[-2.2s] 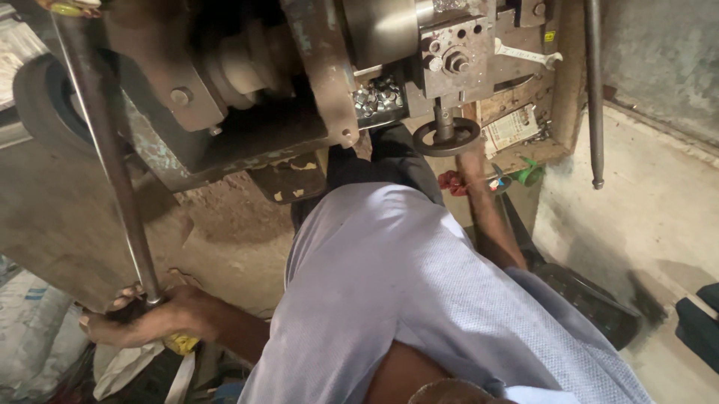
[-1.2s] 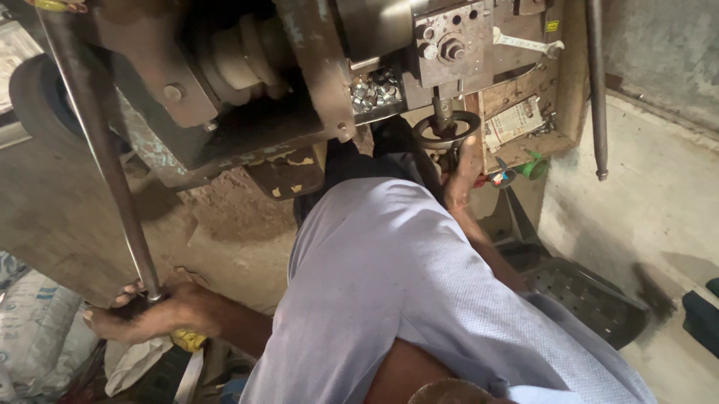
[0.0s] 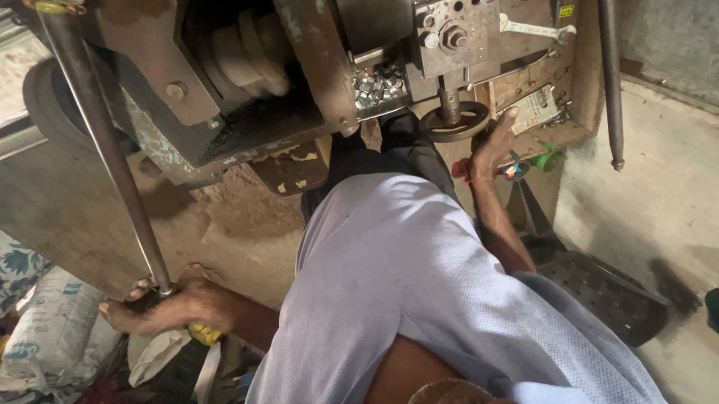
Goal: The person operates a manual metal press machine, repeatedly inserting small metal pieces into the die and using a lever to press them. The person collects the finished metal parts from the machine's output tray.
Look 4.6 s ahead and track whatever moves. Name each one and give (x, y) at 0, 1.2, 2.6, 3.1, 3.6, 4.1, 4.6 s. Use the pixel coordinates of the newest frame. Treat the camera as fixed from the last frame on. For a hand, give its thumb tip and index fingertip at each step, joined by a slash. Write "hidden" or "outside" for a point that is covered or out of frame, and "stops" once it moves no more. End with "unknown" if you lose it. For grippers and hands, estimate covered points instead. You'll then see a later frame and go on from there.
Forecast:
long steel lever with flared knob: (112, 155) (108, 161) (103, 159) (110, 164) (117, 167) (114, 169) (134, 169)
left hand: (104, 313)/(123, 303) (109, 319)/(130, 306) (108, 317)/(127, 302) (106, 319)/(124, 308) (106, 314)/(118, 305) (101, 305)/(116, 297) (137, 296)/(147, 287)
right hand: (516, 114)/(489, 138) (511, 99)/(468, 112) (476, 123)/(463, 125) (478, 111)/(472, 124) (467, 130)/(459, 126) (461, 137)/(453, 132) (451, 147)/(440, 145)

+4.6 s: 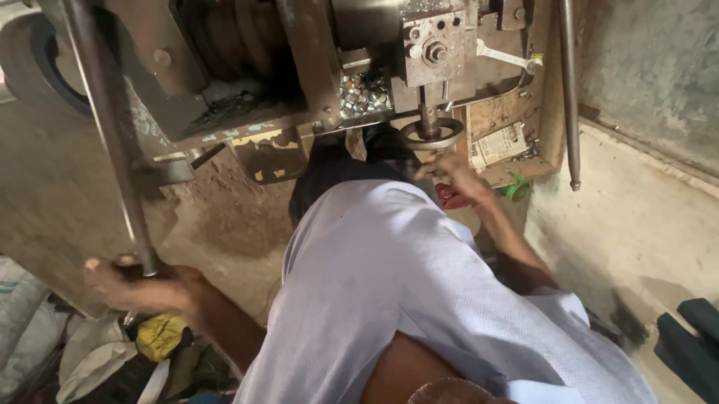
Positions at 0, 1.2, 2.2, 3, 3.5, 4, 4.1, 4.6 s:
long steel lever with flared knob: (110, 135) (145, 134) (174, 94) (121, 116) (149, 152) (160, 151) (158, 153) (151, 138)
round metal handwheel: (431, 134) (408, 130) (404, 117) stops
steel lever with round hub: (570, 84) (570, 84) (570, 84) outside outside outside outside outside
silver open-ended wrench: (508, 57) (508, 57) (508, 57) (508, 57) (508, 57) (508, 57) (508, 57) (482, 36)
left hand: (91, 274)/(102, 265) (159, 260)/(166, 255) (213, 189)/(180, 168) (153, 209)/(170, 214) (192, 231)/(196, 234) (204, 212)/(192, 209) (202, 206)/(189, 205) (190, 194)/(172, 190)
right hand: (434, 160)/(423, 157) (408, 159)/(432, 162) (527, 97)/(589, 72) outside/(679, 4) outside outside outside (496, 39)/(500, 30)

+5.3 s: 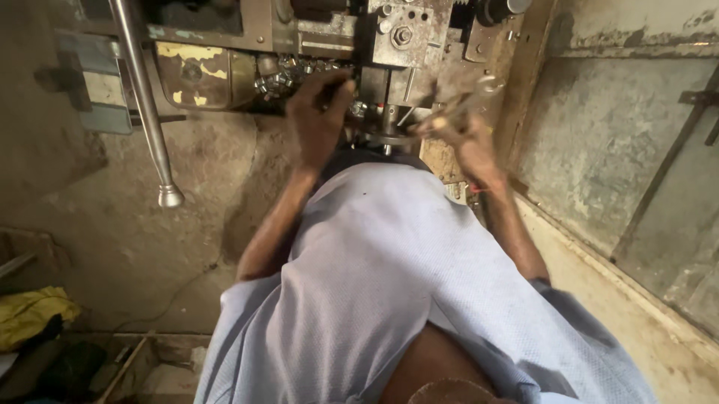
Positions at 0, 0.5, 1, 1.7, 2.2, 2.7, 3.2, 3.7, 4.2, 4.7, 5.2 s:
silver open-ended wrench: (455, 108) (368, 57) (368, 54) (396, 53) (408, 29) (392, 31) (473, 69) (463, 62) (444, 63) stops
L-shaped hex key: (409, 83) (409, 83) (409, 83) (409, 83) (409, 83) (409, 83) (409, 83) (409, 83) (424, 78) (439, 74) (460, 70)
left hand: (349, 83)/(345, 71) (385, 23)/(383, 12) (392, 15)/(390, 12) (391, 16)/(384, 22) (368, 38)/(369, 39) (362, 45)/(368, 40) (377, 36)/(373, 15) (379, 38)/(384, 12) (384, 31)/(385, 13) (381, 46)/(378, 11) (376, 41)/(376, 10)
right hand: (434, 121)/(435, 116) (347, 90)/(345, 64) (368, 63)/(357, 46) (406, 53)/(392, 84) (419, 55)/(408, 53) (409, 62)/(400, 76) (472, 86)/(466, 87) (460, 79)/(466, 70) (412, 70)/(429, 65) (436, 73)/(436, 72) (462, 68)/(459, 67)

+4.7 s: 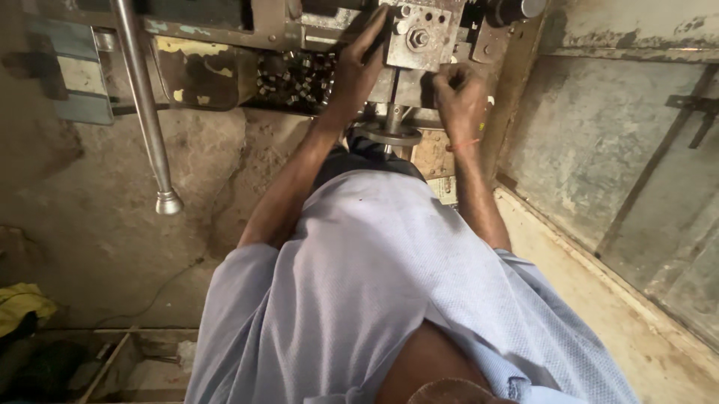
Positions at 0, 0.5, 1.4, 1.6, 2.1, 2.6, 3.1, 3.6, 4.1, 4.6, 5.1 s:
L-shaped hex key: (442, 76) (463, 76) (474, 75) (473, 76) (471, 59) (428, 7) outside outside outside outside (444, 12)
left hand: (387, 49)/(386, 13) (382, 43)/(382, 10) (381, 60)/(383, 41) (378, 60)/(388, 42) (383, 66)/(388, 33) (376, 65)/(376, 30) (391, 75)/(379, 31) (392, 67)/(377, 29) (397, 63)/(384, 31) (397, 57)/(384, 25) (396, 65)/(374, 14)
right hand: (440, 77)/(440, 76) (469, 75)/(465, 74) (481, 74)/(477, 77) (482, 75)/(477, 77) (481, 65)/(478, 64) (437, 19)/(439, 1) outside (403, 1)/outside (399, 3)/outside outside (561, 24)/(507, 20)

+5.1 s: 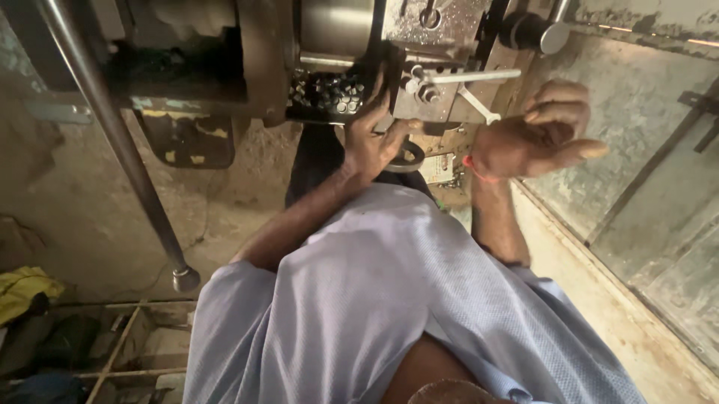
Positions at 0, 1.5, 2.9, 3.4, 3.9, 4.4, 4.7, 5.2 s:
left hand: (415, 122)/(394, 75) (423, 124)/(406, 61) (413, 116)/(405, 59) (420, 110)/(404, 56) (423, 118)/(404, 65) (424, 109)/(406, 61) (424, 114)/(406, 62) (424, 117)/(404, 63)
right hand: (596, 143)/(538, 116) (638, 106)/(555, 74) (664, 51)/(556, 56) (652, 58)/(553, 64) (649, 60)/(553, 65) (657, 54)/(554, 68) (653, 55)/(552, 66) (650, 59)/(554, 68)

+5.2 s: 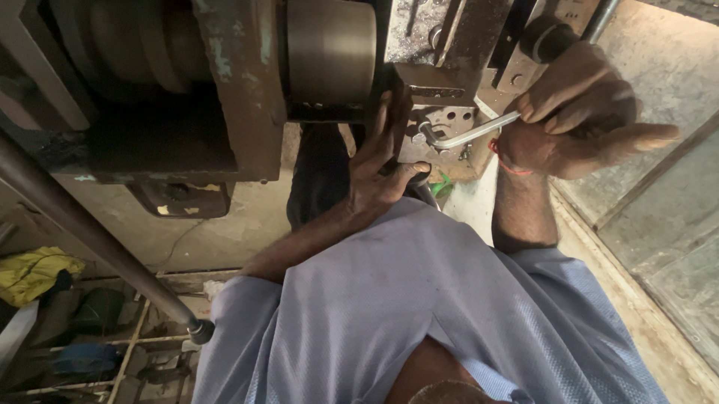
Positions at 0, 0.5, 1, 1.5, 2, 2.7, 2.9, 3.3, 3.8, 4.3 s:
L-shaped hex key: (479, 131) (479, 130) (480, 130) (481, 131) (479, 131) (482, 128) (482, 132) (497, 131) stops
left hand: (422, 157)/(400, 108) (425, 158)/(412, 123) (428, 160)/(404, 106) (430, 165)/(407, 111) (426, 165)/(405, 103) (420, 166)/(408, 113) (395, 152)/(398, 118) (394, 150)/(394, 117) (410, 174)/(405, 159) (429, 196)/(437, 182)
right hand: (665, 152)/(561, 135) (662, 149)/(558, 131) (655, 148)/(557, 129) (655, 154)/(554, 132) (632, 163)/(547, 139) (536, 98)/(521, 112) (503, 131)/(508, 127) (538, 71)/(537, 68) (429, 91)/(422, 70) (426, 88)/(418, 76)

